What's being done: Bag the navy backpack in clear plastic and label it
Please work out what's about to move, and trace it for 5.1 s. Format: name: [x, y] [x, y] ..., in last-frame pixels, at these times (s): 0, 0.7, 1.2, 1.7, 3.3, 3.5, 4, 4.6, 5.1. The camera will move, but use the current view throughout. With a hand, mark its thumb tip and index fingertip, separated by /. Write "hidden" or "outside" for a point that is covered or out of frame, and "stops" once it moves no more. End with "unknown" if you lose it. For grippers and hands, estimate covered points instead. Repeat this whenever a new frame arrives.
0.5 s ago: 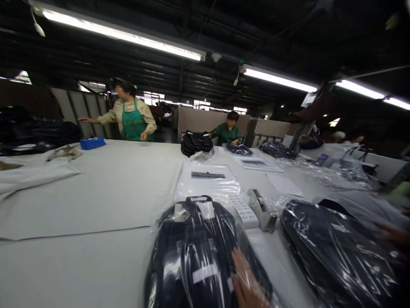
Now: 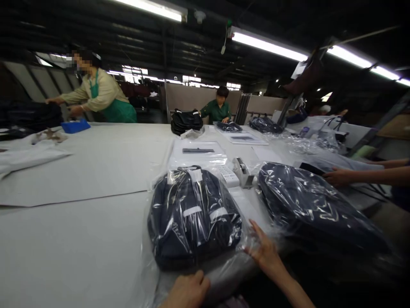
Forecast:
navy backpack in clear plastic bag: [193, 218] [188, 204] [194, 207] [194, 212] [194, 218] [195, 225] [191, 214] stops
left hand: [200, 301]/[208, 295] [194, 250]/[206, 226] [166, 257]/[165, 229] [127, 299]/[125, 291] outside [151, 287]/[158, 272] [178, 270]/[183, 268] outside/[187, 268] [171, 274]/[178, 276]
right hand: [250, 249]/[254, 224] [230, 229]/[229, 217] [262, 257]/[260, 256] [269, 260]/[267, 254] [293, 284]/[282, 263] [259, 268]/[252, 256] [220, 254]/[219, 261] [230, 282]/[221, 269] [224, 276]/[228, 268]

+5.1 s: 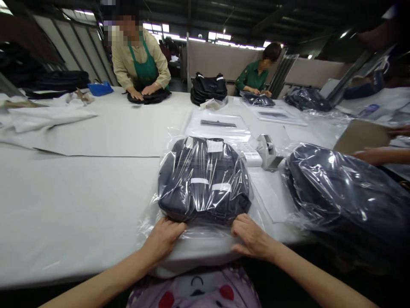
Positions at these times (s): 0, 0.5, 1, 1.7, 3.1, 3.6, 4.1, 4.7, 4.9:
left hand: [178, 231]/[185, 233] [181, 236]/[184, 235] [188, 214]/[193, 216] [196, 201]/[221, 200] [185, 198]/[190, 186] [161, 231]/[165, 218] [145, 201]/[153, 206] [228, 228]/[218, 228] [221, 216]/[220, 217]
right hand: [231, 246]/[236, 240] [241, 229]/[235, 232] [242, 211]/[238, 219] [235, 193]/[238, 207] [199, 201]/[200, 207] [199, 202]/[202, 210] [197, 200]/[199, 208] [198, 198]/[200, 198] [211, 179]/[207, 186]

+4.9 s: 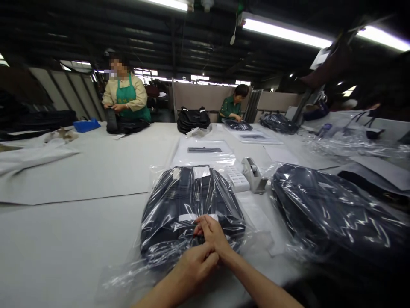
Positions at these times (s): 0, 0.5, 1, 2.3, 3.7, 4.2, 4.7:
left hand: [215, 262]/[213, 264] [215, 262]/[223, 246] [207, 262]/[229, 249] [204, 260]/[225, 247] unknown
right hand: [200, 216]/[196, 224] [239, 243]/[239, 224] [247, 230]/[248, 237] [277, 219]/[274, 213] unknown

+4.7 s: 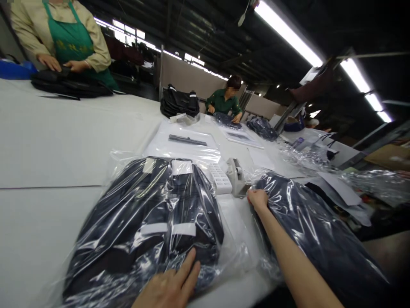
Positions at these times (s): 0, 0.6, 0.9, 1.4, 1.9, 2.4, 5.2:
right hand: [246, 190]/[248, 198] [220, 249]/[219, 256] [205, 259]/[207, 270] [194, 244]/[194, 233] [211, 219]/[207, 208] outside unknown

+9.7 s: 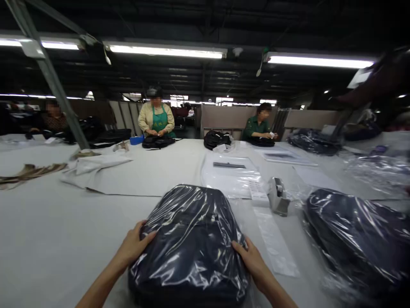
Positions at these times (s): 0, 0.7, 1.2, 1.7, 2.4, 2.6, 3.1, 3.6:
navy backpack in clear plastic bag: [190, 244] [194, 206] stops
strip of white barcode labels: [259, 196] [255, 189] [258, 186] [261, 182] [263, 186] [265, 186] [260, 180] [245, 184]
small white barcode sticker: hidden hidden hidden hidden [264, 194] [266, 195] [284, 189] [207, 202]
left hand: [152, 231]/[146, 225] [238, 187]/[236, 187] [258, 198]/[253, 192] [265, 200]/[264, 189] [265, 194]/[267, 200] [265, 195]/[267, 201] [265, 202]/[264, 190] [202, 262]/[213, 242]
right hand: [232, 239]/[232, 233] [264, 197]/[264, 199] [264, 199]/[267, 196] [268, 196]/[268, 192] [269, 196]/[269, 196] [270, 196]/[269, 197] [283, 189]/[287, 191] [209, 200]/[210, 203]

